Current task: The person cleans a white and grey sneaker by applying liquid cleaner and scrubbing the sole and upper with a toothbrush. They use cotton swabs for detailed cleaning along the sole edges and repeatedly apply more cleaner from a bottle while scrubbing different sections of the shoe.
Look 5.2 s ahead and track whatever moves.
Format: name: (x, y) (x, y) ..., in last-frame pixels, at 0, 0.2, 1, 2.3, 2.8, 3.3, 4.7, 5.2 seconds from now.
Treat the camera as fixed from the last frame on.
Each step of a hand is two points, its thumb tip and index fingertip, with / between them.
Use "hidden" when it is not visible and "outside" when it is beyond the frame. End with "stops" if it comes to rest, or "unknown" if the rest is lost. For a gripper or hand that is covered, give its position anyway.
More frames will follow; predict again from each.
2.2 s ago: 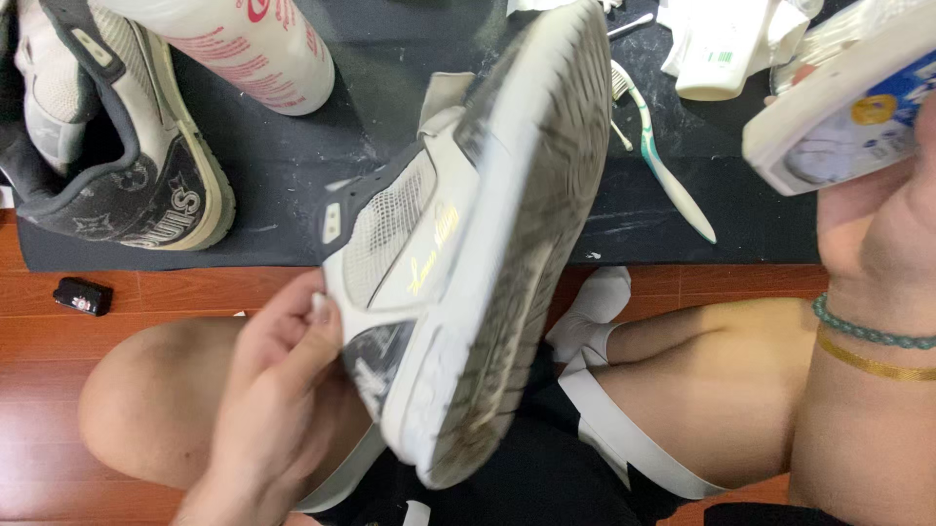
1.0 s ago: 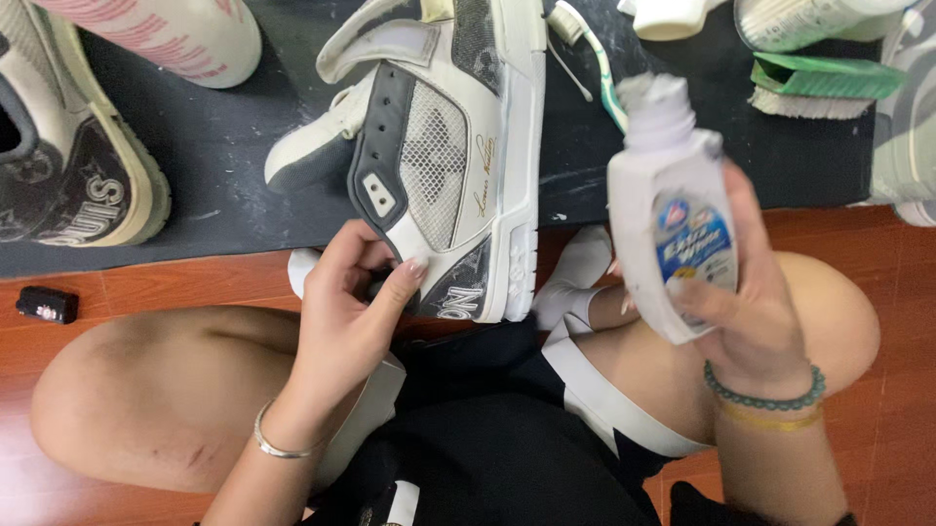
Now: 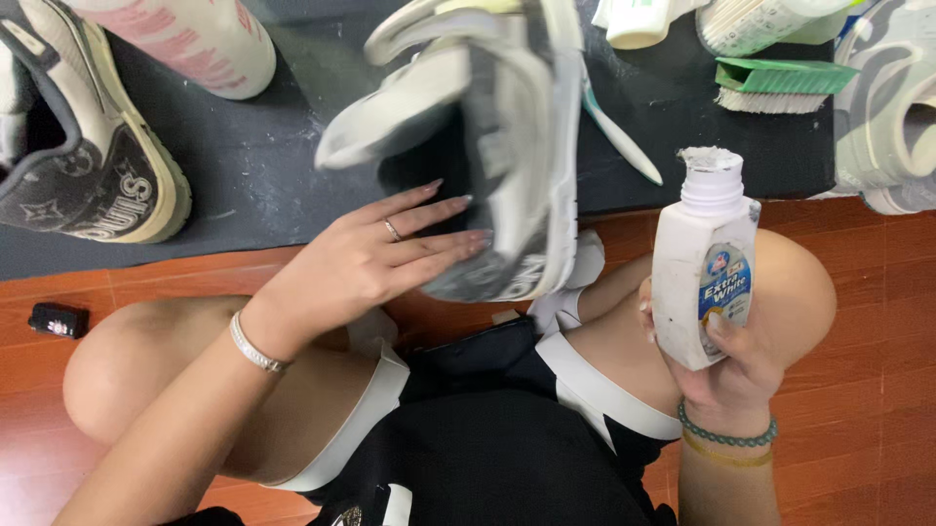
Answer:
white and dark grey sneaker: (483, 139) (573, 131) (576, 109) (450, 165) (450, 192) (450, 193) (454, 180) (397, 111)
white Extra White shoe cleaner bottle: (705, 266) (709, 250) (878, 233) (755, 91) (690, 165) (726, 131) (653, 369) (711, 232)
left hand: (422, 272)/(456, 248) (473, 259)/(507, 237) (536, 252)/(508, 172) (407, 92)/(449, 113) (416, 124)/(458, 138) (434, 137)/(466, 140) (429, 123)/(464, 126) (251, 29)/(266, 31)
right hand: (715, 317)/(687, 260) (714, 308)/(710, 230) (863, 312)/(803, 249) (761, 137)/(758, 53) (581, 171)/(621, 57) (631, 160)/(715, 82) (608, 371)/(664, 303) (626, 284)/(679, 184)

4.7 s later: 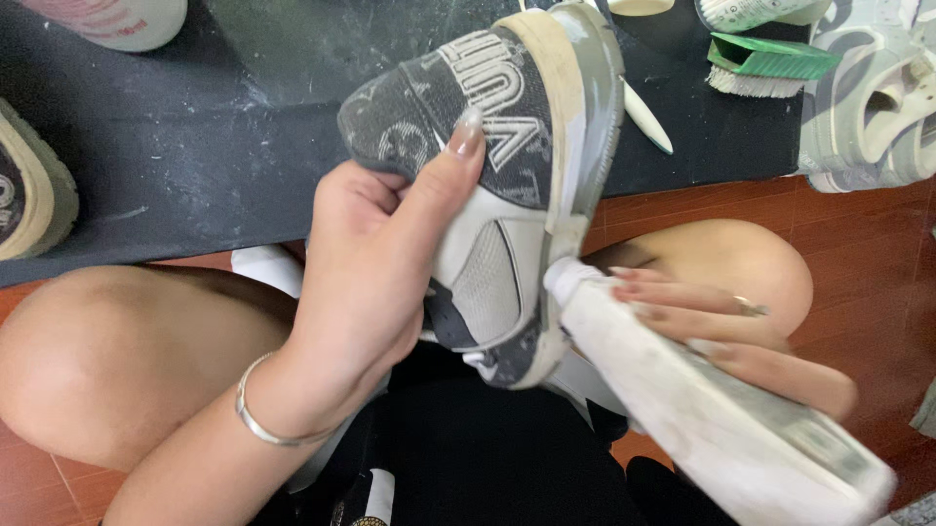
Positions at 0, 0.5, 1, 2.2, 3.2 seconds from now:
white and dark grey sneaker: (490, 205) (419, 115) hidden (459, 71) (496, 69)
white Extra White shoe cleaner bottle: (717, 416) (784, 277) (726, 278) (786, 81) (759, 198)
left hand: (464, 135)/(499, 135) outside unknown
right hand: (659, 413)/(727, 348) (676, 320)/(757, 226) (636, 286)/(715, 192) (751, 158)/(867, 120) (695, 164)/(835, 86)

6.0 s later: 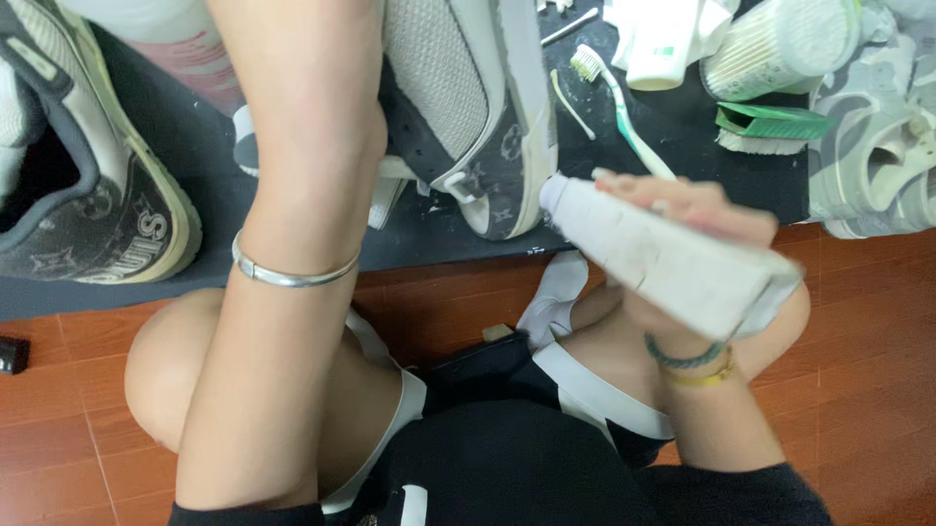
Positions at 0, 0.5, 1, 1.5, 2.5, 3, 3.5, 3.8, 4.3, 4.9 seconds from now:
white and dark grey sneaker: (461, 88) (475, 76) (476, 73) (472, 78) (471, 57) (474, 38) (480, 25) (479, 15) outside (627, 50)
white Extra White shoe cleaner bottle: (676, 260) (670, 252) (692, 226) (664, 255) (662, 262) (721, 105) (796, 48) (770, 99) outside outside
left hand: outside outside outside outside outside/(367, 39) outside/(359, 17) outside/(385, 41) outside/(392, 43) outside/(546, 18) (720, 65)/(604, 77)
right hand: (611, 260)/(674, 211) (642, 259)/(683, 212) (634, 256)/(698, 198) (620, 274)/(677, 223) (615, 282)/(673, 219) (622, 109)/(759, 33) (673, 95)/(827, 37) (773, 149)/(856, 2) (924, 87)/outside outside

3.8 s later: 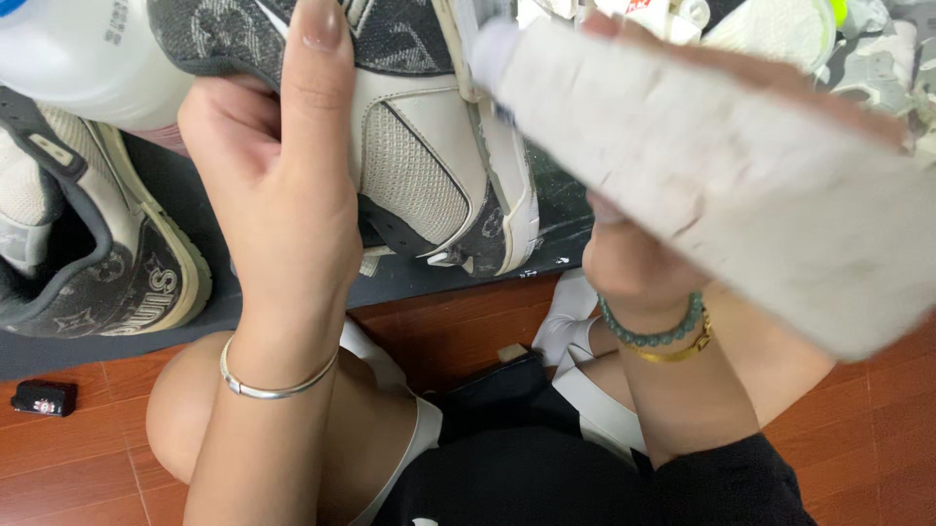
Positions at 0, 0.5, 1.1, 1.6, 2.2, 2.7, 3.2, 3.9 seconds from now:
white and dark grey sneaker: (409, 124) (457, 120) (547, 163) (506, 237) (465, 226) (449, 229) (500, 221) (438, 137)
white Extra White shoe cleaner bottle: (717, 183) (831, 25) outside outside (831, 96) (734, 105) (674, 13) (557, 99)
left hand: (327, 36)/(330, 159) (452, 103)/(460, 142) (642, 175)/(530, 186) (569, 207)/(499, 226) (530, 134)/(440, 192) (515, 129)/(429, 186) (532, 224)/(468, 242) (383, 51)/(393, 163)
right hand: (723, 234)/(797, 85) (890, 159)/outside outside (863, 218)/outside (750, 159)/(777, 76) (667, 134)/(724, 52) (690, 14)/(647, 7) (566, 86)/(535, 83)

